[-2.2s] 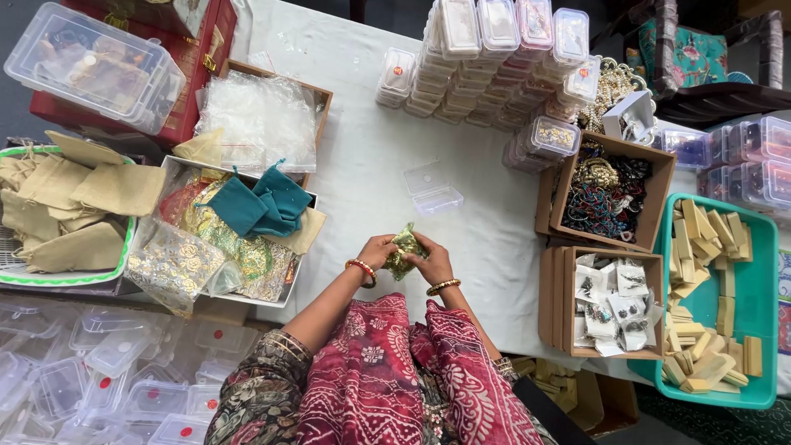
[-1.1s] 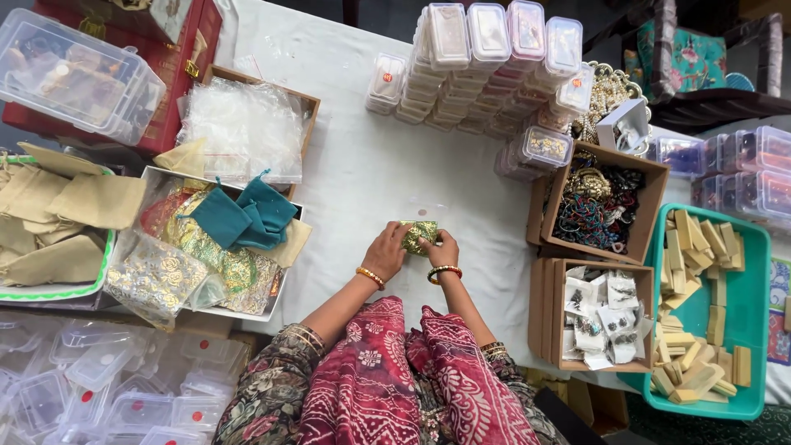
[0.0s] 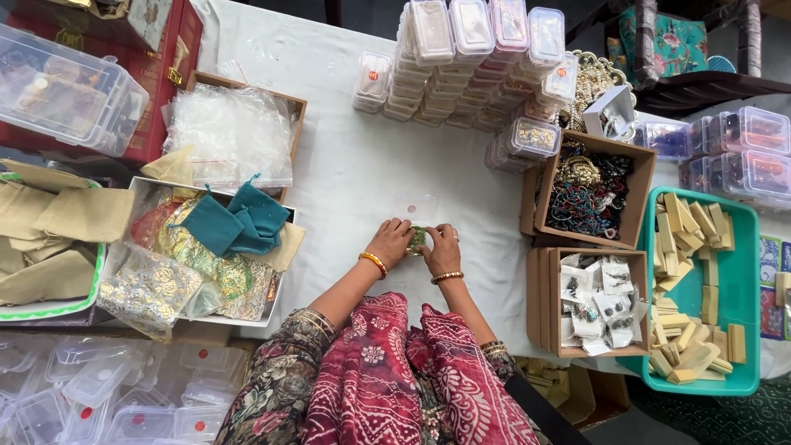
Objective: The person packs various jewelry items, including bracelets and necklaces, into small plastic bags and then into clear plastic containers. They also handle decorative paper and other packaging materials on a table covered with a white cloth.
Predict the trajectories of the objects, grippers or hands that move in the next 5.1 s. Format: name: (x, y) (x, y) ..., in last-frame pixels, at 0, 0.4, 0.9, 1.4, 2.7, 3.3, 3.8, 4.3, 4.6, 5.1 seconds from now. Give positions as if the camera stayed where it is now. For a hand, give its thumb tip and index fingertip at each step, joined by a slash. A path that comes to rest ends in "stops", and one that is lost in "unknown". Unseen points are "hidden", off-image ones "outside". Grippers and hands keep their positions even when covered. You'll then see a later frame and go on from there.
green and gold pouch: (417, 239) (416, 237) (414, 239) (415, 238) (410, 238) (413, 237) (490, 168) (566, 120) stops
clear plastic container with red sticker: (415, 229) (415, 229) (414, 230) (414, 230) (410, 237) (413, 237) (490, 168) (566, 120) stops
left hand: (408, 252)/(413, 230) (404, 240)/(412, 225) (398, 238)/(404, 227) (398, 238)/(402, 229) (393, 257)/(403, 247) (395, 248)/(413, 226) (467, 187)/(481, 151) (546, 112)/(537, 81) (507, 107)/(498, 111) (510, 101)/(519, 113)
right hand: (419, 249)/(425, 230) (416, 254)/(417, 248) (416, 249)/(421, 231) (421, 244)/(423, 229) (423, 262)/(419, 243) (419, 255)/(424, 238) (458, 257)/(486, 237) (500, 210)/(530, 186) (510, 166)/(548, 152) (512, 165)/(552, 148)

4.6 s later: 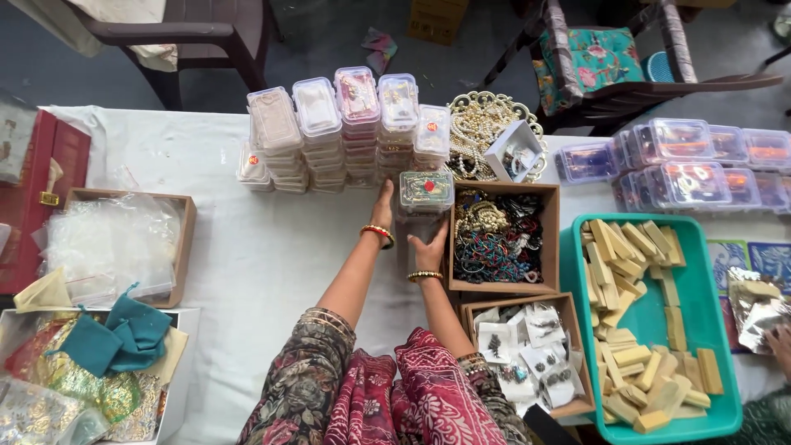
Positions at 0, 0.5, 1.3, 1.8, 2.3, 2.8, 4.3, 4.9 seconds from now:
silver and gold patterned pouch: (31, 418) (31, 418) (31, 418) (31, 418) (31, 418) (31, 418) (256, 355) (267, 359)
left hand: (388, 180)/(391, 180) (389, 174)/(410, 180) (394, 174)/(416, 178) (389, 172)/(410, 171) (404, 312)/(394, 285) (294, 364)/(298, 346) (283, 387)/(295, 358) (283, 317)/(284, 315)
right hand: (407, 236)/(445, 213) (408, 234)/(446, 210) (409, 230)/(446, 210) (410, 232)/(446, 208) (403, 277)/(426, 254) (349, 319)/(358, 289) (345, 365)/(342, 348) (324, 364)/(320, 348)

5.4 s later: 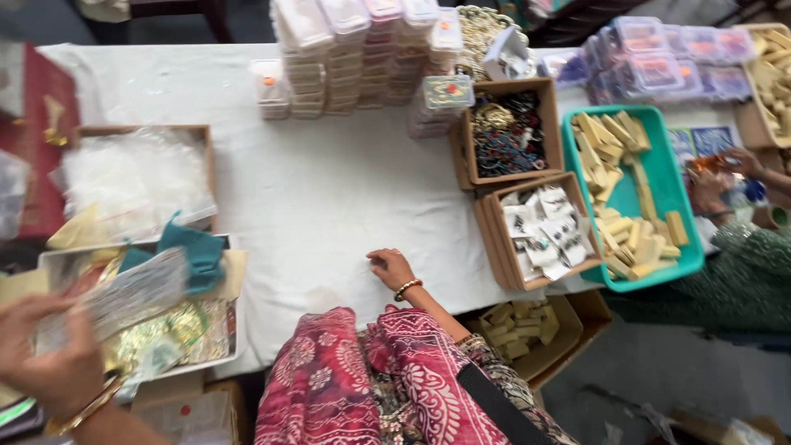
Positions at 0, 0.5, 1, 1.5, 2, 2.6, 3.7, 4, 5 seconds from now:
silver and gold patterned pouch: (124, 297) (231, 250) (297, 221) (294, 214) (317, 209) (305, 219) stops
dark multicolored bead necklace: hidden hidden hidden hidden (511, 131) (437, 171) (362, 190) (346, 204) (364, 219)
right hand: (373, 269)/(368, 257) (389, 259)/(385, 248) (475, 220)/(476, 209) (504, 146)/(506, 137) (508, 126)/(512, 121) (451, 153)/(448, 146) (360, 213)/(355, 210) (363, 227)/(360, 218) (394, 193)/(386, 187)

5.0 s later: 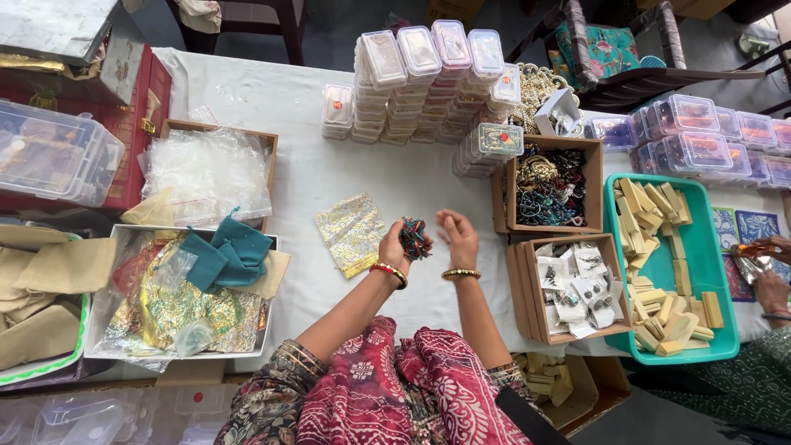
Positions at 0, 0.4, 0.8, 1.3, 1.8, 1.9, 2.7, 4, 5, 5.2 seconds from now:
dark multicolored bead necklace: (414, 239) (432, 240) (429, 242) (405, 243) (425, 245) (423, 246) (427, 245) (401, 260) (411, 273) (409, 274)
left hand: (400, 219)/(414, 223) (437, 241)/(434, 232) (396, 230)/(406, 226) (395, 231)/(410, 225) (403, 231)/(407, 216) (391, 232)/(406, 225) (419, 238)/(420, 222) (280, 199)/(281, 203) (380, 258)/(377, 247) (376, 254)/(374, 250)
right hand: (447, 218)/(440, 212) (449, 234)/(430, 218) (445, 233)/(433, 224) (442, 238)/(430, 222) (445, 235)/(431, 225) (442, 234)/(427, 228) (436, 241)/(422, 223) (410, 247)/(395, 239) (420, 261)/(405, 253) (418, 261)/(404, 254)

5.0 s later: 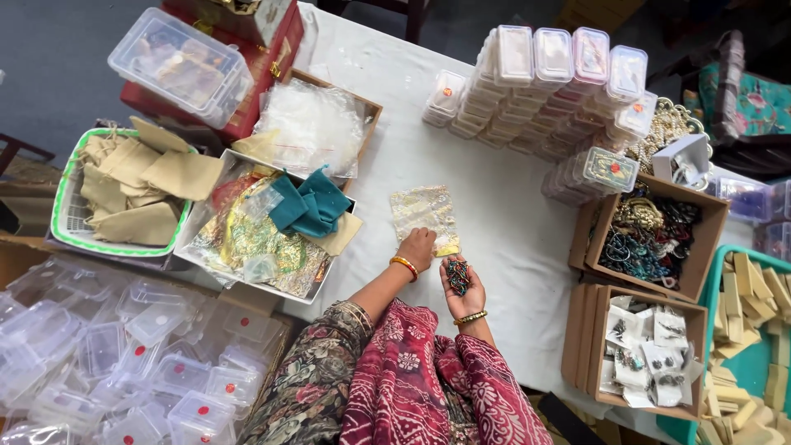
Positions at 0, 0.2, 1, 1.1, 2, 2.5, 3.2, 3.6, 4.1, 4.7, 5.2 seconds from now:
dark multicolored bead necklace: (457, 274) (455, 275) (447, 258) (447, 255) (438, 257) (441, 256) (438, 248) (435, 242) (443, 248) (430, 239) (431, 255)
small clear zip bag: (428, 247) (426, 245) (423, 245) (423, 244) (421, 244) (437, 243) (437, 246) (441, 243) (443, 244) (435, 238) (433, 253)
left hand: (431, 250)/(432, 240) (428, 246)/(428, 241) (425, 244)/(421, 242) (422, 244)/(421, 243) (421, 243)/(420, 235) (429, 244)/(441, 234) (425, 241)/(435, 233) (430, 238)/(441, 227) (439, 229)/(445, 204) (426, 243)/(424, 233) (422, 252)/(419, 235)
right hand: (470, 266)/(458, 254) (468, 266)/(456, 254) (462, 249)/(449, 239) (462, 245)/(449, 235) (447, 245)/(438, 239) (448, 244)/(438, 241) (434, 257)/(434, 239) (458, 247)/(460, 235) (454, 240)/(454, 241) (448, 246)/(449, 246) (442, 262)/(450, 244)

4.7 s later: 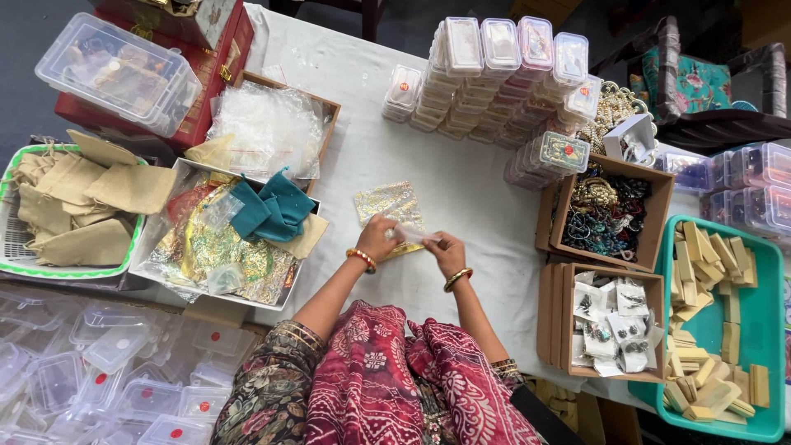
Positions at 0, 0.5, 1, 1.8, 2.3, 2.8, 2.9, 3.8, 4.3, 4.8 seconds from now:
dark multicolored bead necklace: (405, 236) (408, 252) (426, 265) (434, 272) (434, 270) (429, 269) (430, 269) hidden hidden hidden
small clear zip bag: (410, 235) (410, 249) (426, 264) (434, 268) (434, 267) (429, 265) (431, 265) hidden hidden hidden
left hand: (402, 240)/(399, 230) (399, 250)/(394, 233) (397, 252)/(400, 236) (399, 245)/(404, 238) (397, 248)/(401, 241) (397, 240)/(397, 241) (397, 239)/(396, 240) (400, 242)/(403, 236) (389, 249)/(395, 229) (416, 263)/(428, 237)
right hand: (424, 241)/(425, 241) (420, 257)/(425, 239) (426, 259)/(428, 257) (440, 266)/(440, 264) (440, 264)/(440, 263) (435, 261)/(434, 260) (436, 262)/(436, 262) (417, 251)/(420, 239) (412, 247)/(413, 242) (412, 241)/(408, 237)

